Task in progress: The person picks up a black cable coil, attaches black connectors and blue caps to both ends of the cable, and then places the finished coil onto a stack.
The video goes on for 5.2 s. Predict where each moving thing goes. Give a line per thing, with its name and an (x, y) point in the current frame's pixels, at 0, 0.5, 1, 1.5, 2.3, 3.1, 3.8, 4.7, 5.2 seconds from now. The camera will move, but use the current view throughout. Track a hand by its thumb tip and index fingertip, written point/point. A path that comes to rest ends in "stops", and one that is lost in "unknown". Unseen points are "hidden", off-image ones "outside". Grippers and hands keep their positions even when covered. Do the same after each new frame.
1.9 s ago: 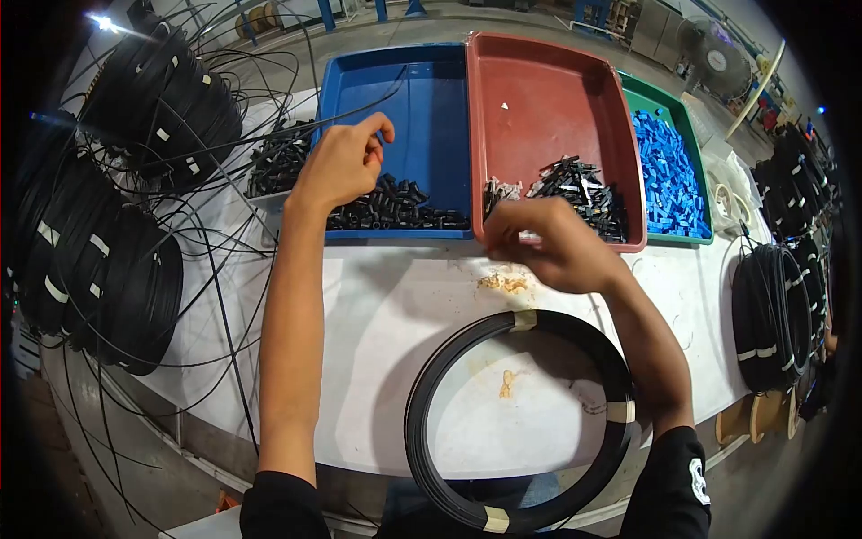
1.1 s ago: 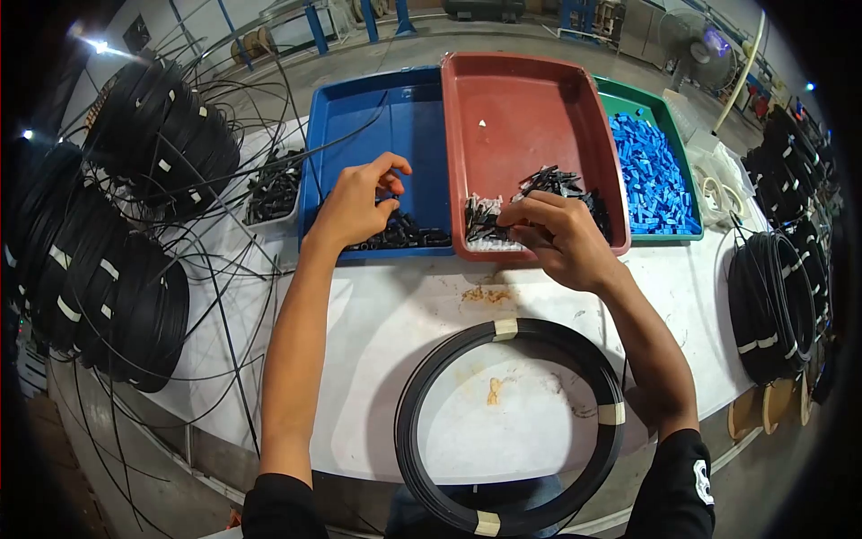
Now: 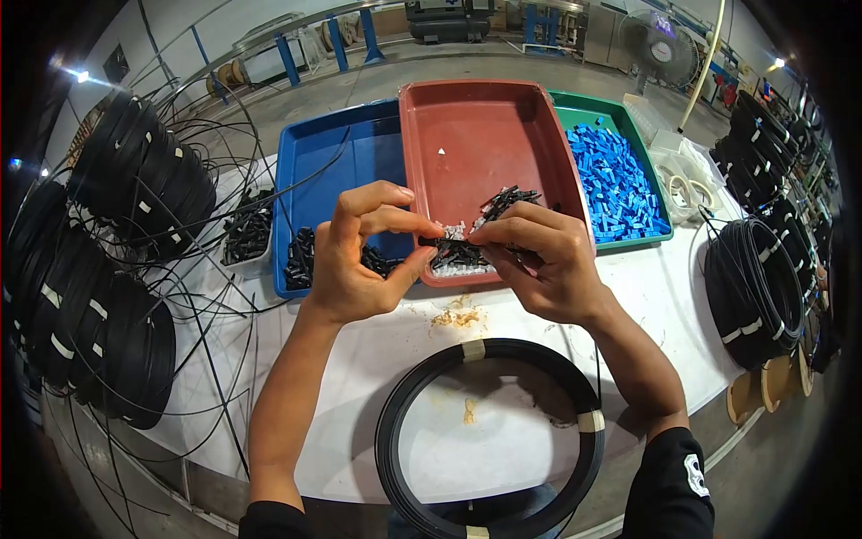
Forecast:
black cable coil: (489, 441) (492, 440) (501, 440) (528, 444) (496, 446) (493, 450) stops
short black connector boot: (430, 241) (452, 248) hidden hidden hidden hidden hidden hidden hidden
long black connector body: hidden hidden hidden hidden (467, 193) (475, 200) (485, 215) (438, 213) (446, 239)
left hand: (432, 252)/(405, 196) (437, 256)/(421, 209) (435, 237)/(424, 209) (451, 244)/(460, 221) (458, 213)/(433, 206) (488, 218)/(458, 182) (489, 230)/(469, 212) (444, 219)/(439, 200) (443, 242)/(457, 227)
right hand: (495, 252)/(480, 239) (498, 260)/(481, 243) (499, 246)/(487, 214) (551, 185)/(534, 156) (518, 205)/(540, 172) (478, 254)/(489, 235) (472, 261)/(485, 251) (511, 244)/(510, 233) (508, 253)/(498, 236)

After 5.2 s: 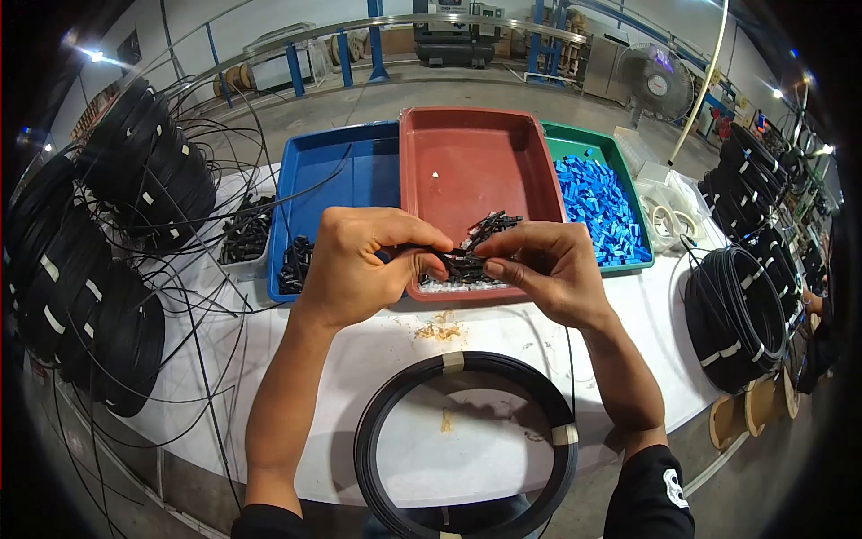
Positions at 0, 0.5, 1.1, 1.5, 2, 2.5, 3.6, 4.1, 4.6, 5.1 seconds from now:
short black connector boot: hidden hidden hidden hidden hidden (545, 277) (476, 252) (476, 249) stops
long black connector body: (434, 252) (433, 255) (436, 250) (438, 246) (427, 235) (401, 226) (441, 247) (443, 254) (453, 263) (446, 240)
left hand: (431, 254)/(444, 241) (439, 261)/(451, 249) (450, 262)/(453, 247) (455, 260)/(452, 242) (454, 247)/(444, 235) (425, 233)/(418, 224) (460, 251)/(452, 247) (463, 260)/(457, 262) (469, 264)/(454, 262) (451, 251)/(434, 208)
right hand: (488, 268)/(480, 252) (489, 273)/(474, 256) (487, 267)/(476, 254) (485, 265)/(482, 249) (495, 275)/(502, 228) (541, 313)/(540, 273) (472, 268)/(484, 251) (485, 274)/(481, 264) (492, 281)/(482, 267) (489, 255)/(497, 249)

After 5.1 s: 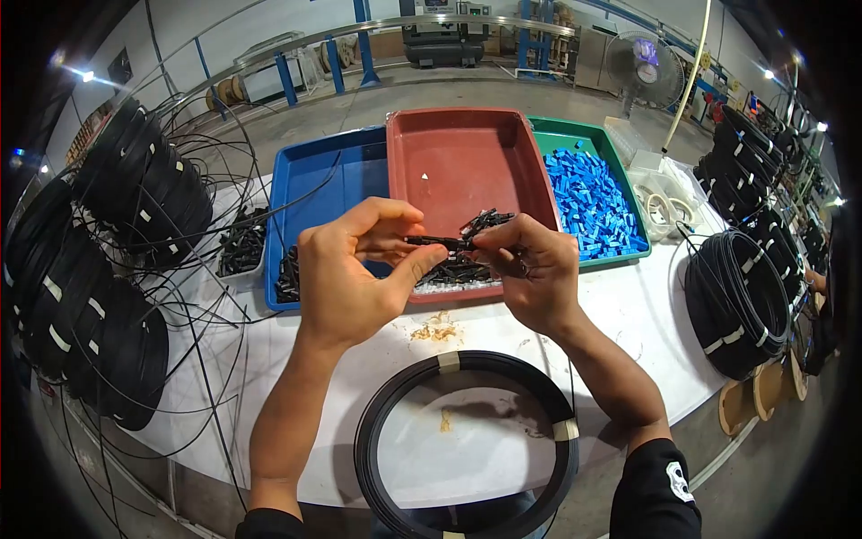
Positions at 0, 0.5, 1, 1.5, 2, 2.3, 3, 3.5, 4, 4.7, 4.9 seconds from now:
black cable coil: (466, 447) (469, 445) (470, 445) (466, 444) (465, 441) (463, 442) (453, 444) (453, 439) stops
short black connector boot: (462, 244) (466, 240) (465, 241) (449, 264) (454, 271) (457, 272) (447, 272) (469, 297) (458, 285) (457, 286) (465, 295)
long black connector body: (430, 241) (440, 235) (437, 239) (435, 267) (442, 274) (438, 274) (431, 275) (461, 301) (450, 286) (452, 289) (456, 298)
left hand: (434, 252)/(414, 210) (434, 240)/(415, 201) (431, 247)/(419, 212) (416, 282)/(415, 276) (430, 297)/(426, 295) (429, 289)/(415, 297) (429, 288)/(409, 296) (466, 316)/(448, 313) (452, 301)/(438, 306) (442, 305)/(438, 314) (460, 309)/(438, 317)
right hand: (475, 254)/(482, 247) (479, 250)/(484, 241) (487, 244)/(486, 240) (470, 281)/(462, 270) (474, 281)/(468, 265) (469, 270)/(462, 261) (461, 284)/(458, 267) (483, 290)/(475, 282) (472, 282)/(470, 273) (472, 287)/(466, 272) (482, 294)/(475, 283)

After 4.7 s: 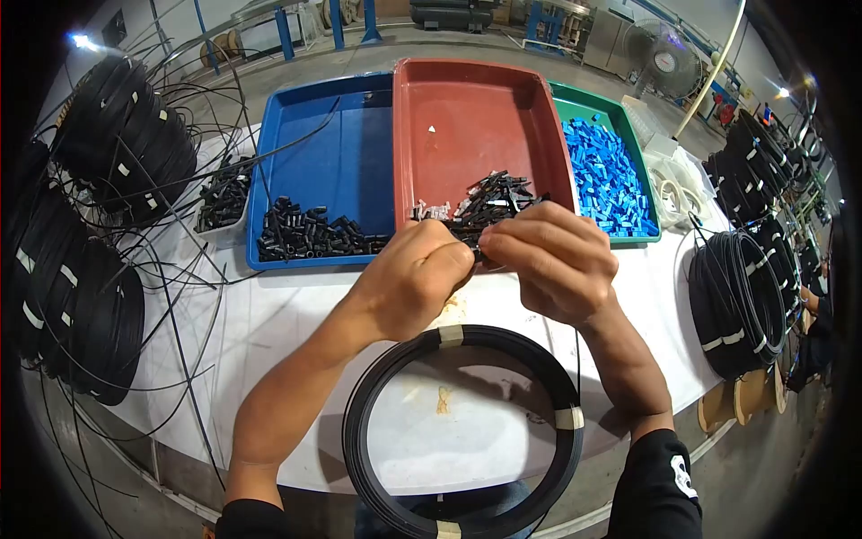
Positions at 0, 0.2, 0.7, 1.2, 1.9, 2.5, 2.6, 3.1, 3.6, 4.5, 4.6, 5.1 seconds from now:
black cable coil: (462, 433) (463, 431) (463, 432) (469, 431) (471, 433) (477, 431) (480, 431) (479, 429) (481, 429) (472, 433) (477, 433) (513, 435)
short black connector boot: (480, 253) (488, 265) (477, 252) (469, 242) (473, 245) (475, 247) (469, 241) (478, 258) (477, 255) (581, 165) (592, 154) (580, 170)
long black connector body: (471, 256) (476, 267) (470, 252) (461, 242) (464, 244) (465, 248) (460, 241) (468, 260) (465, 258) (566, 163) (577, 150) (565, 167)
left hand: (456, 273)/(450, 284) (481, 281)/(450, 288) (467, 264)/(444, 272) (461, 261)/(442, 263) (447, 262)/(440, 260) (465, 260)/(440, 274) (452, 239)/(429, 266) (466, 275)/(453, 269) (466, 269)/(453, 271) (423, 234)/(427, 233) (446, 230)/(445, 222) (461, 204)/(474, 193)
right hand: (495, 255)/(494, 238) (507, 264)/(502, 251) (490, 257)/(492, 238) (487, 245)/(484, 228) (497, 242)/(488, 232) (496, 255)/(485, 234) (495, 249)/(487, 233) (502, 255)/(490, 240) (501, 262)/(494, 243) (613, 183)/(582, 160) (623, 174)/(593, 152) (594, 183)/(585, 162)

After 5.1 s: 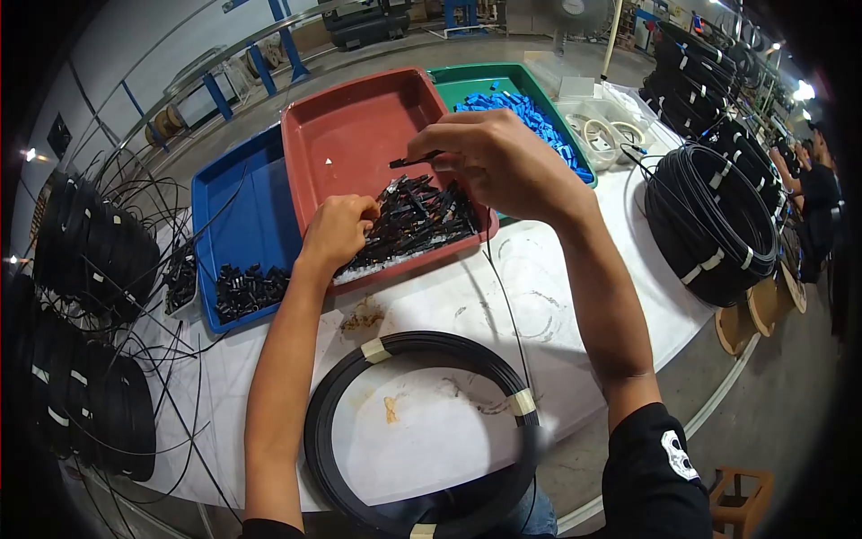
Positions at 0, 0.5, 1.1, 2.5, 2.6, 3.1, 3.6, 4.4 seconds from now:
black cable coil: (422, 437) (396, 444) (377, 451) (423, 432) (421, 427) (436, 411) (446, 411) (400, 455)
short black connector boot: (419, 159) (353, 181) (337, 208) hidden hidden hidden hidden hidden
long black connector body: (400, 163) (335, 183) (320, 211) hidden hidden hidden hidden (303, 289)
left hand: (366, 223)/(375, 208) (290, 196)/(289, 182) (304, 224)/(287, 220) (302, 255)/(309, 232) (267, 215)/(278, 223) (452, 135)/(453, 126) (486, 117)/(486, 98) (293, 288)/(296, 276)
right hand: (444, 164)/(417, 150) (387, 189)/(356, 174) (365, 212)/(334, 204) (342, 278)/(323, 248) (333, 303)/(319, 286) (320, 322)/(306, 310) (315, 310)/(296, 298) (343, 289)/(315, 279)

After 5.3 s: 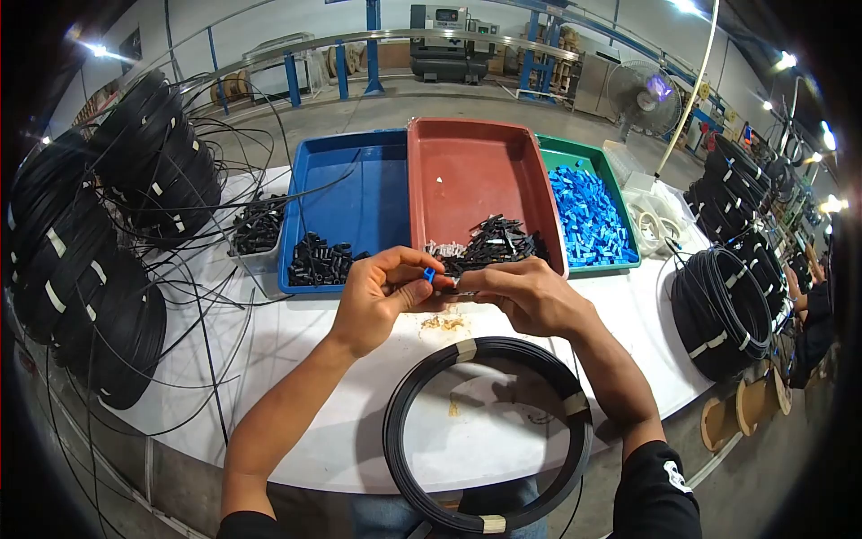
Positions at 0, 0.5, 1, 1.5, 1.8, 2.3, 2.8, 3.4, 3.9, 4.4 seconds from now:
black cable coil: (488, 434) (488, 434) (488, 432) (488, 432) (487, 430) (485, 431) (493, 428) (491, 440) (477, 462) (488, 454)
short black connector boot: hidden (479, 281) (476, 291) (471, 302) (466, 318) (462, 330) (454, 330) (447, 331) hidden hidden
long black connector body: (448, 284) (456, 281) (456, 292) (460, 306) (455, 323) (452, 335) (456, 348) (439, 338) hidden hidden
blue connector cap: (430, 274) (421, 282) (432, 293) (439, 314) (441, 331) (439, 344) (447, 355) (426, 350) hidden hidden
left hand: (434, 284)/(437, 269) (423, 291)/(424, 274) (433, 302)/(435, 286) (436, 324)/(423, 305) (439, 341)/(423, 329) (440, 354)/(404, 351) (451, 369)/(420, 368) (385, 367)/(363, 292) outside unknown
right hand: (493, 298)/(460, 279) (488, 286)/(504, 254) (480, 299)/(493, 265) (477, 304)/(482, 281) (478, 314)/(484, 306) (473, 331)/(476, 320) (472, 353)/(487, 343) (451, 338)/(452, 326) (521, 485)/(482, 447) (557, 493)/(540, 489)

